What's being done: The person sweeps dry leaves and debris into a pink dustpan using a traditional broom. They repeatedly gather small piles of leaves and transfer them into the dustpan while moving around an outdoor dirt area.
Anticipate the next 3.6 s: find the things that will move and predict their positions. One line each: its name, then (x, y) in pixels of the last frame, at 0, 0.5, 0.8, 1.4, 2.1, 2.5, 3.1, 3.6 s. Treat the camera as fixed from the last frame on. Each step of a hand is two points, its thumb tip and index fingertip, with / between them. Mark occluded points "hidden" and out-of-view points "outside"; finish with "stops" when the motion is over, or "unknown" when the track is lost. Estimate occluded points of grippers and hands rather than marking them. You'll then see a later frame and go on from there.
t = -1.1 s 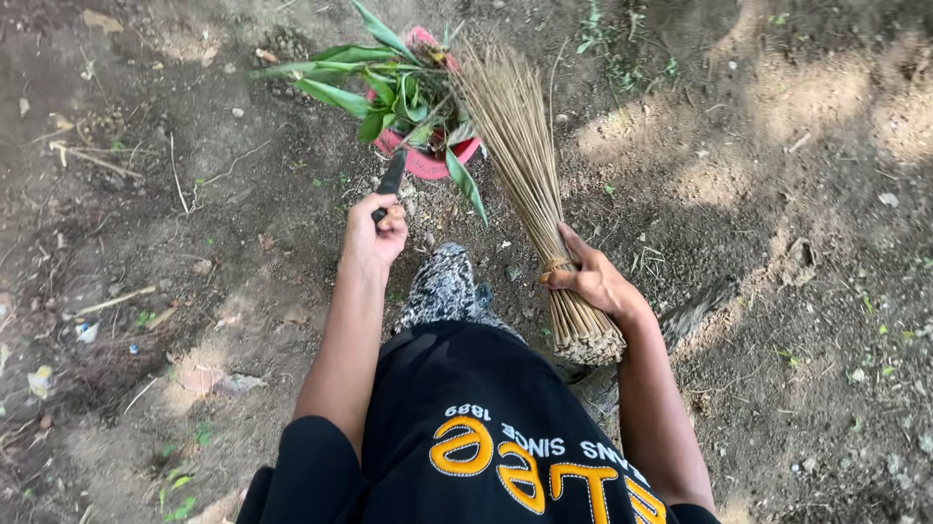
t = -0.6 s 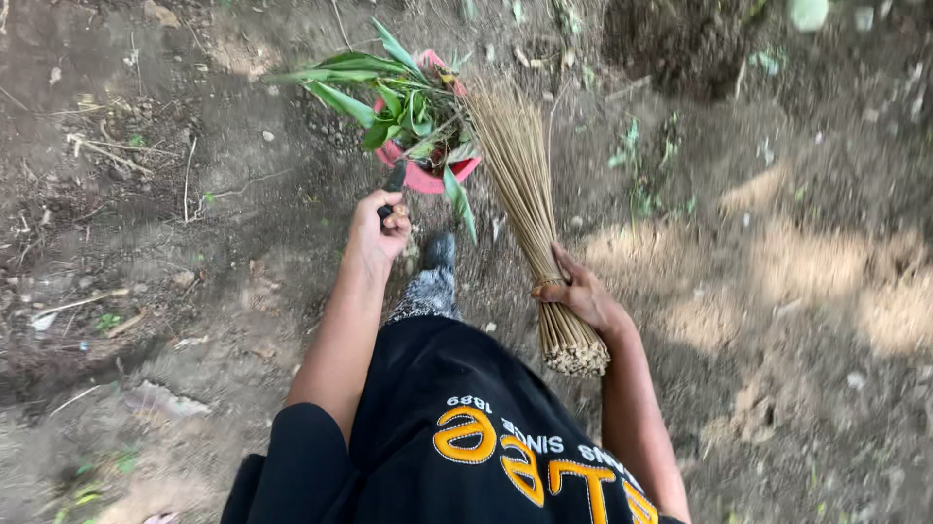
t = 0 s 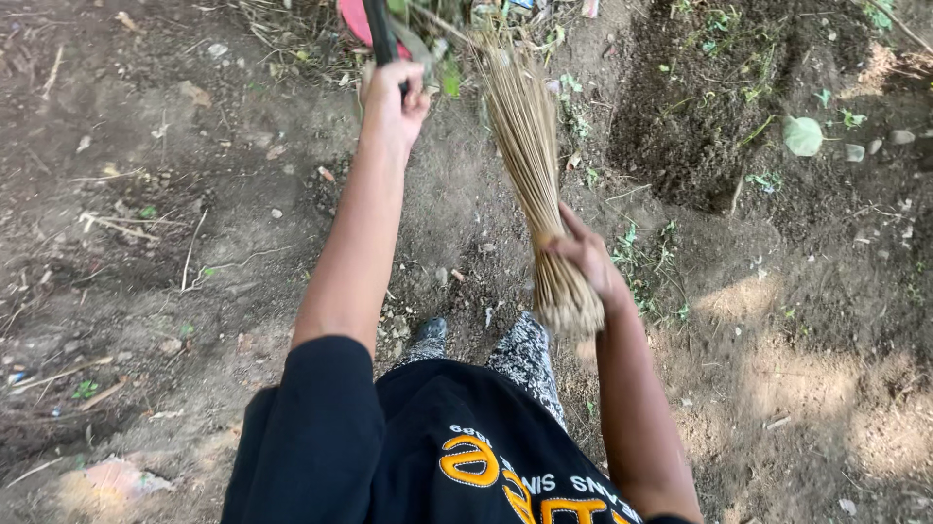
pink dustpan with black handle: (373, 17) (412, 30) (429, 35) (455, 44) (435, 53) (432, 51) (429, 27) (408, 44)
traditional stick broom: (535, 182) (593, 7) (635, 16) (612, 141) (610, 96) (635, 35) outside outside
bunch of green leaves and debris: (433, 26) outside outside stops
left hand: (421, 71)/(411, 55) outside outside (425, 108)/(407, 96) (424, 86)/(399, 78) (418, 67)/(396, 63) (387, 19)/(382, 20) (417, 63)/(412, 67)
right hand: (547, 238)/(548, 198) (583, 46)/(602, 16) (639, 59)/(642, 42) (600, 141)/(589, 151) (610, 103)/(605, 107) (640, 75)/(643, 62) outside outside

